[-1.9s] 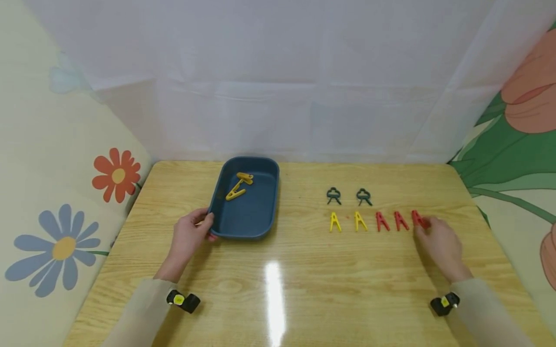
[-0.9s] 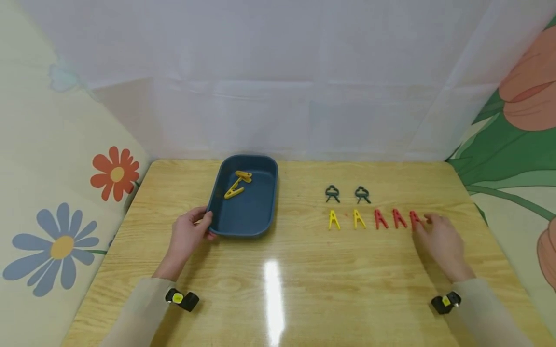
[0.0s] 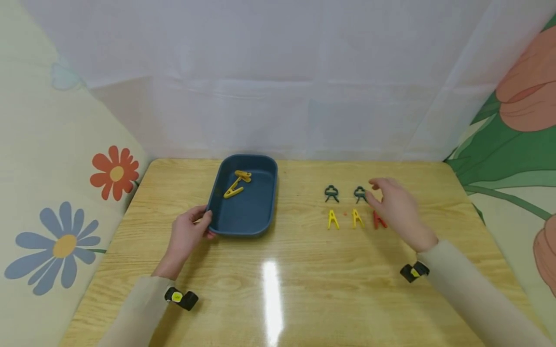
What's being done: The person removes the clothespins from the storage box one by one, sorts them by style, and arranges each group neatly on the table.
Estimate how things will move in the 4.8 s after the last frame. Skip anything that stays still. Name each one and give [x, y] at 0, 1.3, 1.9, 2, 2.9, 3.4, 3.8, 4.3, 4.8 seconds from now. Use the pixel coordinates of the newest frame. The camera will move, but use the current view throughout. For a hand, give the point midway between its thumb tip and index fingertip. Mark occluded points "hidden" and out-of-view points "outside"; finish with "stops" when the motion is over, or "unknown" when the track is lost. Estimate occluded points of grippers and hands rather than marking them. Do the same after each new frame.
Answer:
right hand: [348, 188] [243, 163] [217, 166] [214, 168] [217, 184] [219, 187] [216, 184] [220, 186] [222, 185]

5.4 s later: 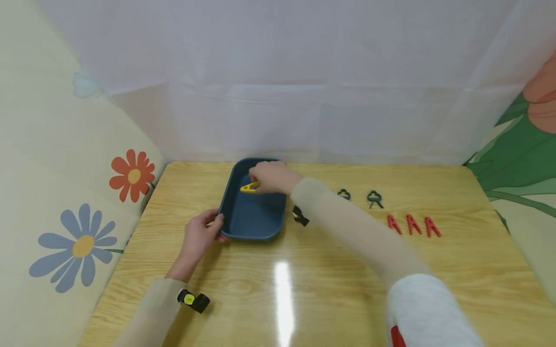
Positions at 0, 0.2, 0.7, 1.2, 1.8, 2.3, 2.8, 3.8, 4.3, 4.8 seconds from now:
large mustard-yellow clothespin: [251, 187] [256, 187] [282, 196] [318, 205] [352, 235] [354, 247] [353, 249] [349, 249] stops
right hand: [239, 189] [244, 189] [270, 197] [303, 207] [334, 239] [336, 250] [332, 252] [328, 253] [330, 233] [303, 206]

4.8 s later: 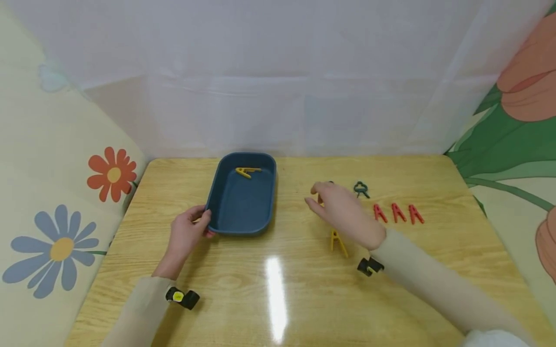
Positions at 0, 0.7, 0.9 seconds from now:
right hand: [290, 199] [243, 174] [232, 169]

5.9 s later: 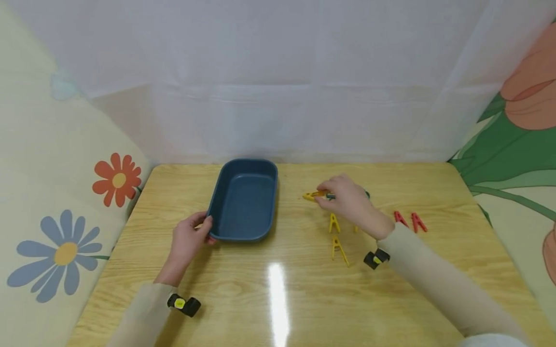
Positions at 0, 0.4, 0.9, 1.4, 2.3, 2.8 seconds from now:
large mustard-yellow clothespin: [314, 196] [331, 203] [362, 226] [371, 244] [370, 248] [368, 248]
right hand: [298, 196] [315, 203] [346, 227] [357, 243] [351, 250] [347, 249]

